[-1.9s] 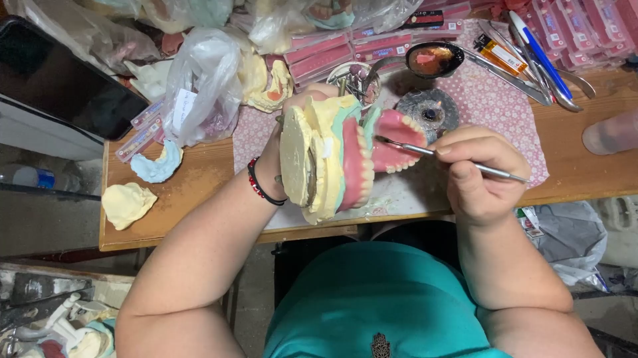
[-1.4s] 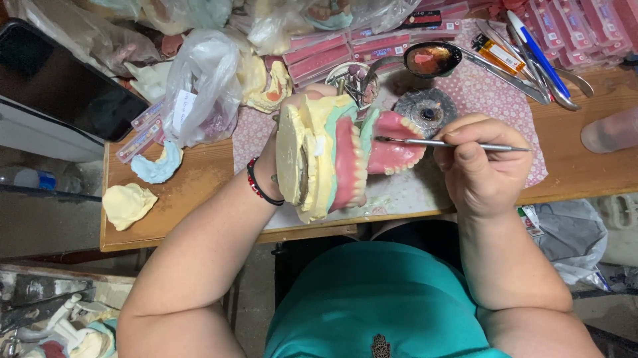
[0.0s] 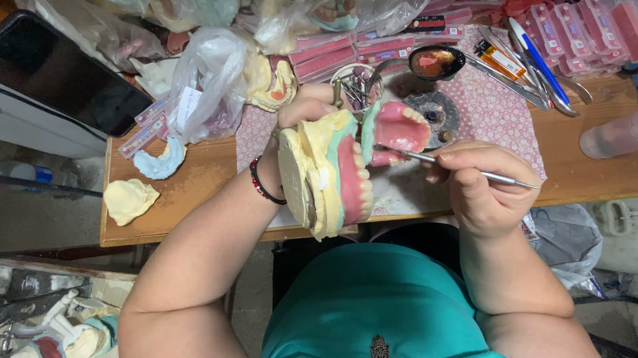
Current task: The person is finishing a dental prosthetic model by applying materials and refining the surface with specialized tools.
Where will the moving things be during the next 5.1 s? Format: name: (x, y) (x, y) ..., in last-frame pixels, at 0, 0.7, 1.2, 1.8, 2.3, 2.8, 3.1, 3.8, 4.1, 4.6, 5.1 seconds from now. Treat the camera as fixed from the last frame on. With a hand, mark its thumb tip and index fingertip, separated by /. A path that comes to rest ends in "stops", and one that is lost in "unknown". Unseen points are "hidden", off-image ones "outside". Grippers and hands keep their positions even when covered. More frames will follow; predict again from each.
denture casts on brass articulator: (347, 162) (351, 158) (353, 154) (340, 131) (337, 128) (338, 120) (342, 120) (346, 114) (346, 112) (341, 119) (340, 122)
metal wax carving tool: (456, 167) (464, 187) (460, 196) (493, 124) (497, 125) (501, 126) (501, 126) (442, 193) stops
left hand: (341, 135)/(336, 120) (332, 137)/(338, 116) (334, 130)/(347, 120) (361, 188)/(325, 118) (359, 192)/(329, 126) (362, 193)/(335, 112) (362, 195)/(332, 108) (361, 197)/(355, 97) (359, 201)/(351, 90) (360, 202)/(351, 110) (358, 202)/(345, 107)
right hand: (463, 174)/(447, 162) (450, 189)/(437, 176) (438, 202)/(426, 184) (509, 113)/(492, 118) (511, 112)/(494, 117) (511, 114)/(497, 119) (512, 116)/(496, 119) (438, 196)/(418, 185) (437, 194)/(418, 183) (439, 201)/(415, 183) (439, 196)/(417, 179)

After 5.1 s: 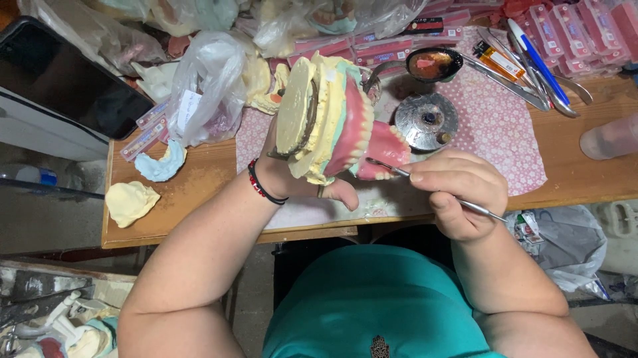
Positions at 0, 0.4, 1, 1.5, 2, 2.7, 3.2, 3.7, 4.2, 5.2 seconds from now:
denture casts on brass articulator: (337, 123) (337, 125) (337, 117) (336, 115) (336, 113) (327, 115) (304, 115) (321, 117) (313, 118) (329, 134)
metal wax carving tool: (437, 190) (438, 184) (426, 203) (424, 205) (490, 171) (546, 116) (484, 145) (488, 140) stops
plastic alcohol torch bottle: (610, 138) (610, 138) (610, 138) (610, 138) (610, 138) (610, 138) (610, 138) (632, 134) (450, 177) (388, 179)
left hand: (356, 203)/(340, 109) (356, 205)/(346, 111) (359, 201)/(332, 114) (356, 199)/(336, 102) (356, 197)/(334, 94) (330, 197)/(350, 110) (326, 194)/(329, 109) (322, 193)/(331, 98) (333, 198)/(312, 87) (303, 212)/(258, 149)
right hand: (436, 196)/(414, 180) (435, 189)/(415, 173) (427, 214)/(407, 195) (422, 215)/(403, 202) (491, 162)/(478, 161) (541, 148)/(542, 103) (496, 148)/(491, 140) (616, 136)/outside (436, 212)/(471, 166) (367, 217)/(387, 161)

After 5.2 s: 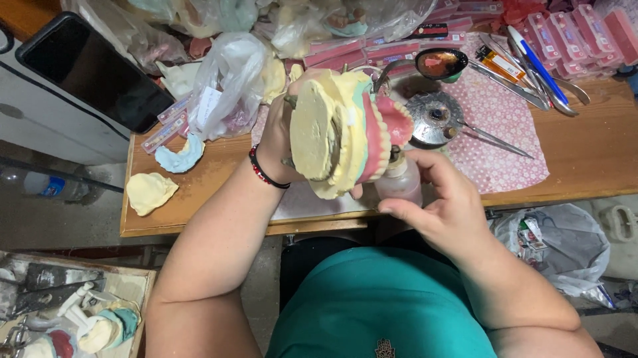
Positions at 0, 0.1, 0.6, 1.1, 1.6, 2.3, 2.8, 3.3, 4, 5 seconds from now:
denture casts on brass articulator: (344, 134) (344, 134) (337, 131) (331, 129) (327, 120) (327, 97) (326, 97) (340, 103) (311, 101) (333, 107)
plastic alcohol torch bottle: (399, 179) (407, 177) (413, 177) (411, 187) (420, 187) (421, 190) (417, 186) (414, 180) (390, 184) (391, 179)
left hand: (316, 210)/(278, 146) (313, 215)/(277, 152) (306, 225)/(273, 161) (301, 228)/(274, 159) (330, 194)/(310, 86) (327, 185)/(317, 63) (318, 173)/(347, 100) (316, 163)/(343, 73) (287, 153)/(333, 78) (289, 149)/(341, 82)
right hand: (383, 209)/(401, 157) (390, 202)/(412, 155) (399, 202)/(419, 160) (400, 212)/(418, 166) (410, 214)/(426, 166) (412, 217)/(424, 169) (408, 215)/(419, 164) (404, 206)/(417, 159) (390, 212)/(398, 167) (388, 211)/(392, 158)

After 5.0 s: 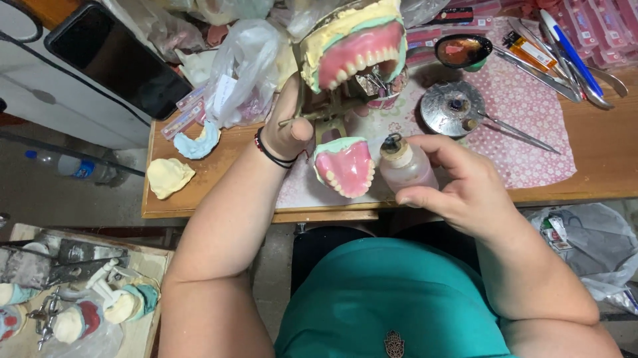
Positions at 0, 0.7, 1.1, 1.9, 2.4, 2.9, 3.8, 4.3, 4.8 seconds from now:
denture casts on brass articulator: (347, 92) (309, 85) (305, 80) (324, 96) (330, 155) (333, 160) (330, 159) (328, 156) (322, 149)
plastic alcohol torch bottle: (406, 169) (392, 184) (408, 177) (448, 165) (470, 160) (443, 176) (428, 165) (422, 176) (430, 169)
left hand: (300, 134)/(357, 66) (256, 124)/(332, 47) (271, 108)/(329, 43) (334, 195)/(330, 82) (371, 197)/(309, 104) (381, 184)/(305, 114) (382, 189)/(304, 109) (378, 189)/(302, 108) (376, 191)/(300, 103)
right hand: (400, 200)/(407, 146) (385, 214)/(394, 166) (398, 212)/(415, 156) (427, 189)/(464, 142) (442, 192)/(494, 139) (423, 206)/(461, 150) (406, 201)/(445, 139) (402, 207)/(436, 144) (408, 200)/(448, 141)

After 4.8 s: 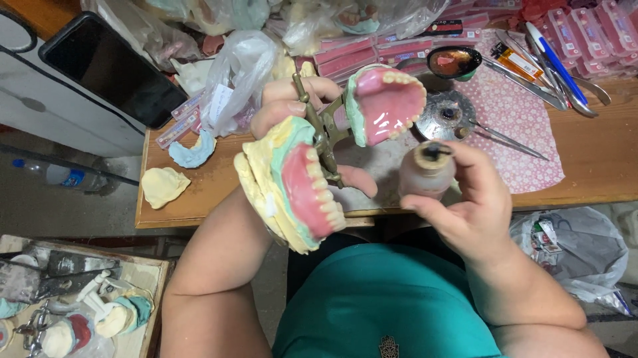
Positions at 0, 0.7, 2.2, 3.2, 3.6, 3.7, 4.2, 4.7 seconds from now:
denture casts on brass articulator: (323, 154) (304, 126) (290, 76) (299, 106) (283, 93) (280, 92) (278, 85) (280, 75)
plastic alcohol torch bottle: (427, 173) (425, 163) (402, 185) (383, 192) (373, 188) (371, 203) (368, 194) (372, 172)
left hand: (376, 196)/(303, 110) (360, 196)/(326, 84) (269, 120)/(304, 28) (245, 122)/(332, 92) (233, 116)/(326, 41) (233, 114)/(322, 38) (231, 106)/(315, 28) (227, 84)/(299, 26)
right hand: (406, 204)/(444, 146) (397, 186)/(444, 137) (397, 217)/(403, 157) (379, 223)/(384, 169) (363, 224)/(373, 165) (362, 235)/(369, 176) (359, 227)/(371, 163) (354, 206)/(384, 142)

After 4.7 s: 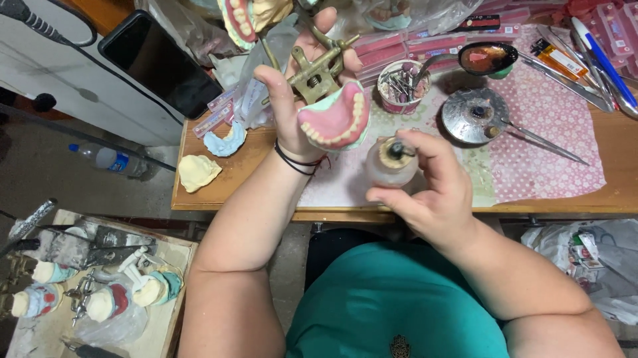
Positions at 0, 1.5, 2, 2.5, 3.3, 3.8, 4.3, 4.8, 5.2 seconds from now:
denture casts on brass articulator: (307, 68) (331, 59) (348, 98) (397, 166) (402, 178) (412, 176) (411, 173) (420, 154) (411, 153)
plastic alcohol torch bottle: (392, 165) hidden hidden hidden outside stops
left hand: (258, 76)/(329, 21) (284, 51)/(360, 45) (291, 104)/(382, 67) (368, 135)/(418, 133) (375, 177)/(387, 129) (375, 168)/(390, 121) (367, 157)/(393, 125) (413, 211)/(391, 113) (411, 192)/(382, 125)

